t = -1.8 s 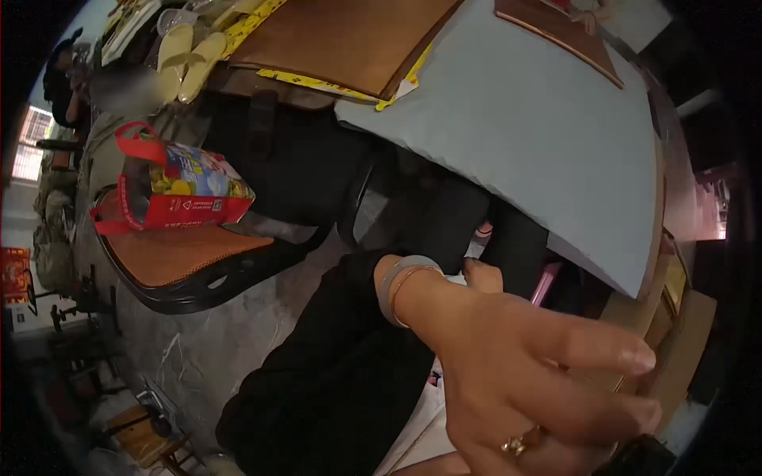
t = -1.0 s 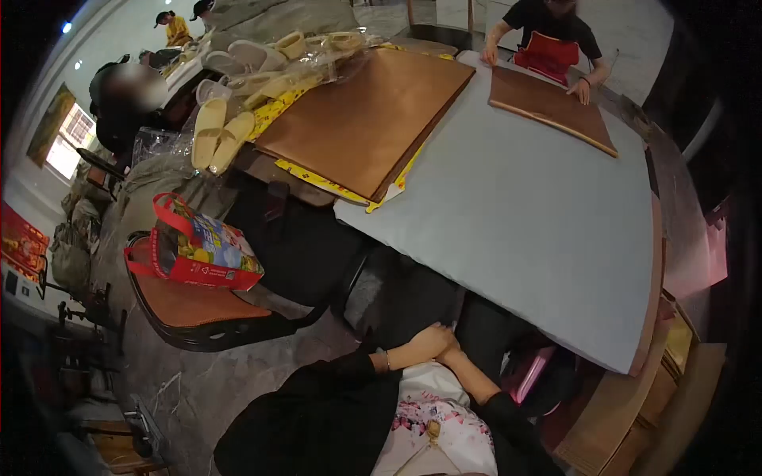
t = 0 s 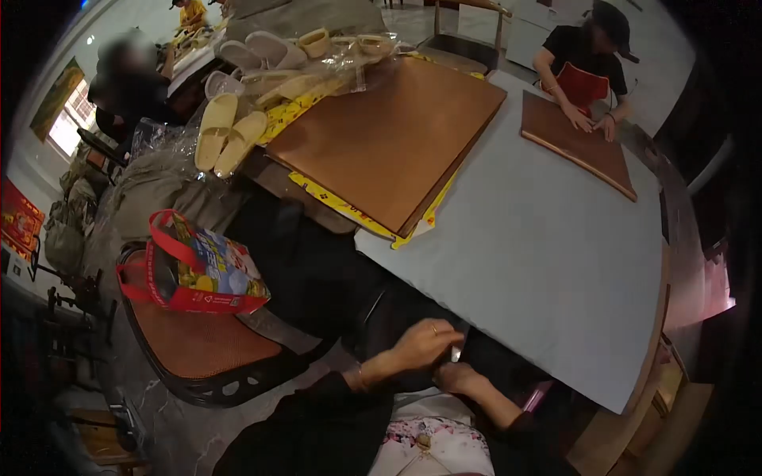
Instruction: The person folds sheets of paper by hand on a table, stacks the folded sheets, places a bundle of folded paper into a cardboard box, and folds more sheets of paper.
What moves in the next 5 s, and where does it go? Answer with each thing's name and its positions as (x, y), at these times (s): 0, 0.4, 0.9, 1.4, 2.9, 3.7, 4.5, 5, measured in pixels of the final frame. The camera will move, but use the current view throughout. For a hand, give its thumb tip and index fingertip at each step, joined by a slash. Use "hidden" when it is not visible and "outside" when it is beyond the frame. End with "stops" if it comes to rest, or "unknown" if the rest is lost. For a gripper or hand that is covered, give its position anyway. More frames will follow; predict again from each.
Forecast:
gold and brown paper sheets: (391, 133) (391, 133) (384, 153) stops
left hand: (447, 342)/(458, 334) (374, 191)/(380, 183) (375, 200)/(380, 194) (380, 210)/(381, 202) (378, 201)/(376, 197) stops
right hand: (432, 378)/(435, 376) (415, 216)/(410, 204) (406, 223)/(398, 215) (402, 210)/(399, 205) (397, 193)/(400, 184) (402, 209)/(400, 206) (395, 193)/(397, 189) (393, 195)/(394, 178)

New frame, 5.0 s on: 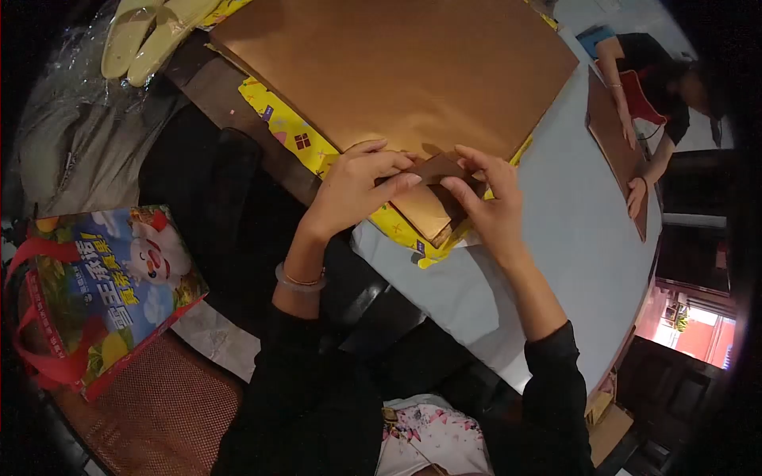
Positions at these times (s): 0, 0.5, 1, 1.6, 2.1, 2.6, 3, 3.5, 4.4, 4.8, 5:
gold and brown paper sheets: (396, 62) (395, 62) (416, 65) (484, 56) (655, 203) (689, 394) (620, 232) (517, 361) (541, 374) (507, 315) (512, 310)
left hand: (410, 178)/(405, 167) (415, 187)/(416, 161) (413, 187)/(420, 154) (367, 144)/(381, 126) (663, 209)/(667, 178) unknown
right hand: (447, 180)/(458, 152) (451, 177)/(454, 168) (456, 182)/(459, 173) (539, 310)/(537, 300) (558, 372)/(555, 358) (606, 360)/(596, 336) (565, 376)/(539, 350) (567, 367)/(558, 343) (561, 413)/(567, 401) (487, 406)/(500, 401) (486, 392)/(481, 377)

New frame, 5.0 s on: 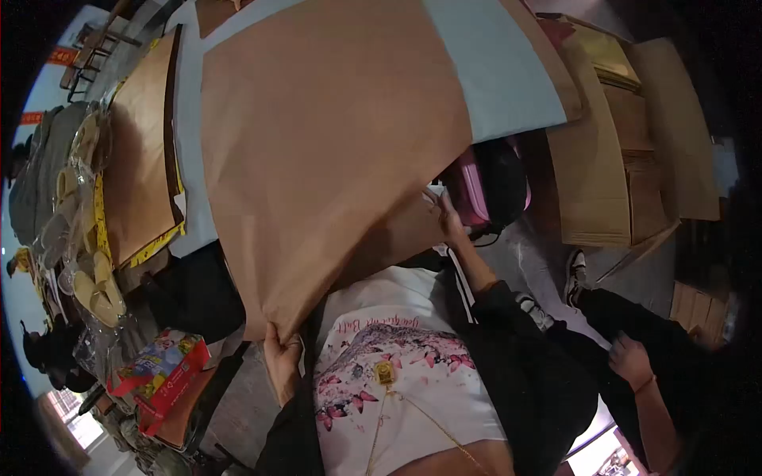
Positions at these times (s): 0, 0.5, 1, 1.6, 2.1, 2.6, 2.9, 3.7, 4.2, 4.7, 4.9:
gold and brown paper sheets: (327, 137) (336, 159) (336, 155) (332, 154) (331, 154) (332, 152) (334, 151) (337, 147) (338, 154) (319, 160) (316, 168)
left hand: (280, 331)/(274, 314) (258, 325)/(262, 313) (252, 322)/(258, 312) (251, 322)/(258, 311) (252, 321)/(259, 312) (252, 321)/(258, 310) (251, 321)/(256, 309) (252, 321)/(260, 308) (254, 319)/(262, 309) (249, 321)/(257, 308) (243, 325)/(253, 308)
right hand: (438, 196)/(423, 190) (464, 238)/(465, 215) (471, 244)/(451, 240) (467, 261)/(450, 241) (455, 257)/(449, 239) (451, 258)/(450, 244) (453, 259)/(451, 248) (451, 258)/(451, 247) (477, 247)/(478, 241) (512, 224)/(511, 226) (530, 245)/(518, 236)

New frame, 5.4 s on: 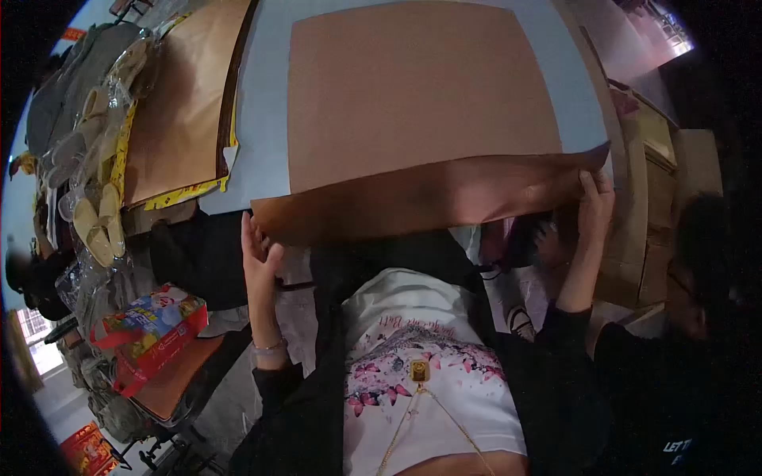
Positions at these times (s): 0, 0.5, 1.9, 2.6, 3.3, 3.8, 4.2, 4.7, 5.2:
gold and brown paper sheets: (423, 137) (404, 105) (412, 65) (399, 69) (402, 67) (400, 66) (399, 67) (394, 70) (394, 71)
left hand: (276, 241)/(246, 212) (265, 122)/(269, 120) (287, 57)/(287, 63) (290, 61)/(289, 69) stops
right hand: (584, 170)/(584, 155) (561, 87)/(557, 86) (516, 25)/(522, 32) (515, 25)/(523, 32) (513, 26)/(523, 27) (511, 25)/(523, 23) (513, 25)/(519, 30) (516, 24)/(521, 30) (519, 27)/(522, 32)

